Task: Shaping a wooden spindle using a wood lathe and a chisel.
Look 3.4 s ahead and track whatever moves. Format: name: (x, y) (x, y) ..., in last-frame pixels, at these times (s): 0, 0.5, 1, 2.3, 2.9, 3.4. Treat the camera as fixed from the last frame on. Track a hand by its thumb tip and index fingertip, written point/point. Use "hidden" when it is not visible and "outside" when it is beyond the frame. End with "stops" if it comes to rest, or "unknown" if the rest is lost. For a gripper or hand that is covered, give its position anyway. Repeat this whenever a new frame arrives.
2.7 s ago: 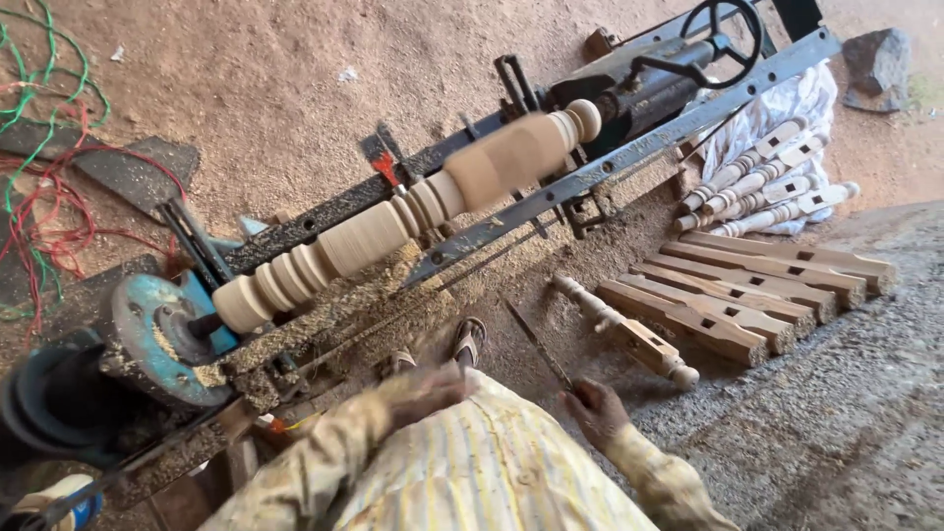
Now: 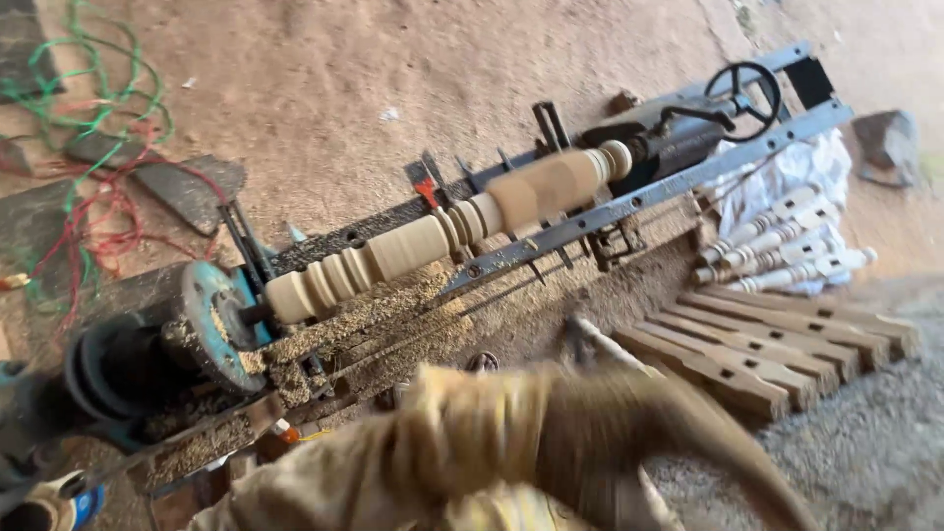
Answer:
right hand: (590, 454)/(584, 447) (511, 388)/(508, 350) (504, 381)/(499, 346) (511, 379)/(502, 343) (512, 388)/(507, 348) (510, 385)/(508, 350)

